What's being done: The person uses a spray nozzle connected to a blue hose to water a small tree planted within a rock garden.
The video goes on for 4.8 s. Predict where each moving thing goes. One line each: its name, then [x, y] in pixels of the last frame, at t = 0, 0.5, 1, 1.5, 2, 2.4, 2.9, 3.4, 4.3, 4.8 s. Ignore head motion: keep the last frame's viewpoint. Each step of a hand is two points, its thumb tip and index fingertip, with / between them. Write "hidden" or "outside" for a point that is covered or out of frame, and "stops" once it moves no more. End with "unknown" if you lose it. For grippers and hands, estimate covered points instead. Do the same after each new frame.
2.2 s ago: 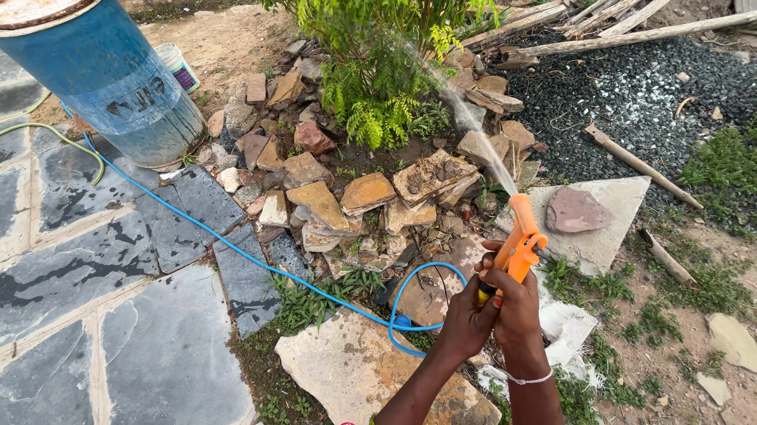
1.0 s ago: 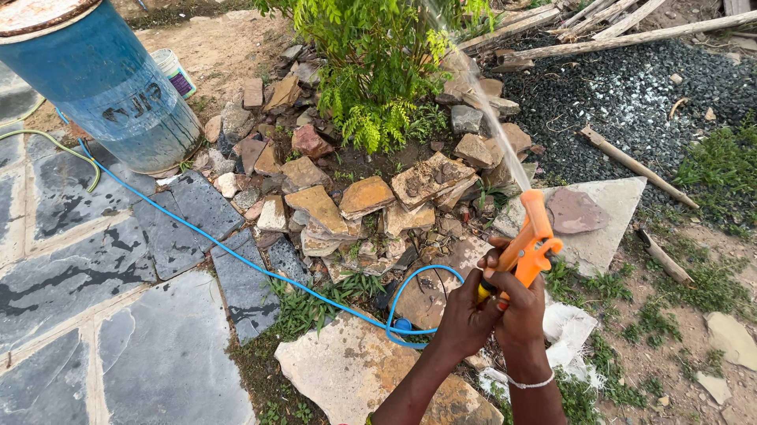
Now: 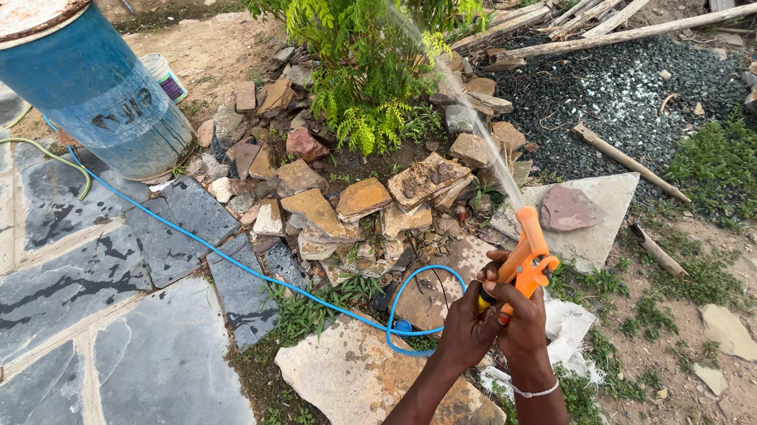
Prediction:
orange spray nozzle: [526, 256] [556, 251] [643, 238] [679, 251] [683, 249] [719, 259] [700, 257] [726, 259] [676, 247] [697, 236]
blue hose: [355, 316] [375, 319] [421, 326] [445, 333] [454, 338] [459, 341] [462, 344] [459, 343] [456, 344] [466, 347]
left hand: [503, 313]/[497, 285] [535, 313]/[516, 274] [621, 304]/[581, 266] [659, 317]/[610, 285] [666, 317]/[615, 282] [688, 325]/[633, 279] [681, 329]/[621, 280] [688, 324]/[640, 273] [671, 309]/[622, 287] [682, 304]/[627, 260]
right hand: [492, 287]/[494, 256] [524, 284]/[524, 249] [604, 271]/[603, 237] [639, 282]/[636, 249] [643, 280]/[640, 249] [672, 289]/[672, 251] [661, 296]/[656, 255] [679, 287]/[680, 251] [648, 280]/[632, 244] [715, 274]/[643, 235]

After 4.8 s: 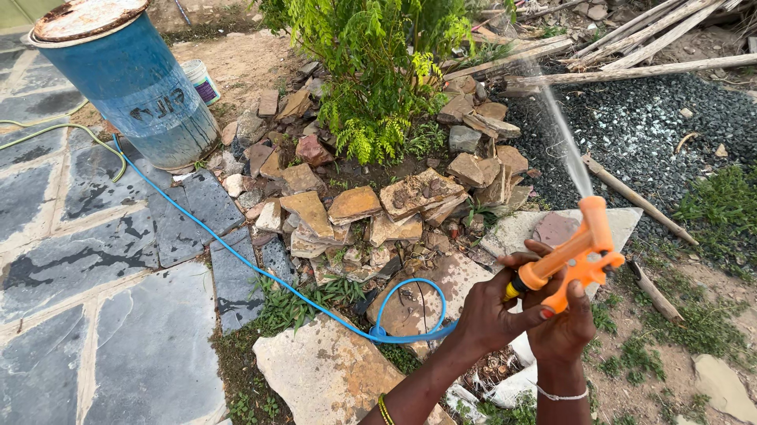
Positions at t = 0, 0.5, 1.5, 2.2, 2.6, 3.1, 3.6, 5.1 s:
orange spray nozzle: [576, 249] [609, 265] [596, 255] [616, 264] [611, 261] [579, 242] [547, 238] [450, 251]
blue hose: [351, 328] [351, 328] [349, 328] [350, 327] [349, 328] [339, 333] [302, 325] [269, 302]
left hand: [546, 310]/[529, 271] [561, 327]/[539, 270] [550, 317]/[532, 266] [558, 323]/[546, 275] [559, 324]/[544, 271] [536, 318]/[520, 259] [497, 310]/[491, 258] [408, 309]/[427, 284]
right hand: [576, 284]/[532, 244] [566, 316]/[560, 257] [551, 308]/[546, 248] [558, 309]/[567, 251] [557, 312]/[561, 251] [525, 299]/[531, 237] [486, 295]/[495, 230] [407, 294]/[420, 251]

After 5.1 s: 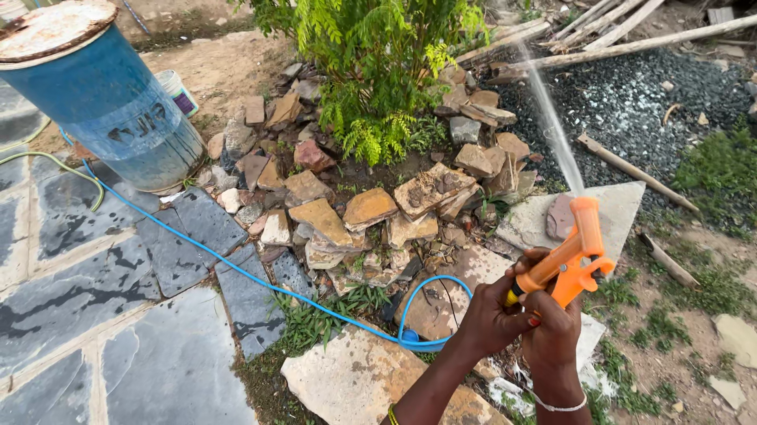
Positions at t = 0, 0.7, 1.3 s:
orange spray nozzle: [569, 253] [562, 256] [531, 253]
left hand: [540, 319]/[530, 288] [535, 321]/[528, 291] [506, 320]/[503, 285]
right hand: [531, 303]/[534, 255] [528, 303]/[529, 261] [502, 303]/[499, 259]

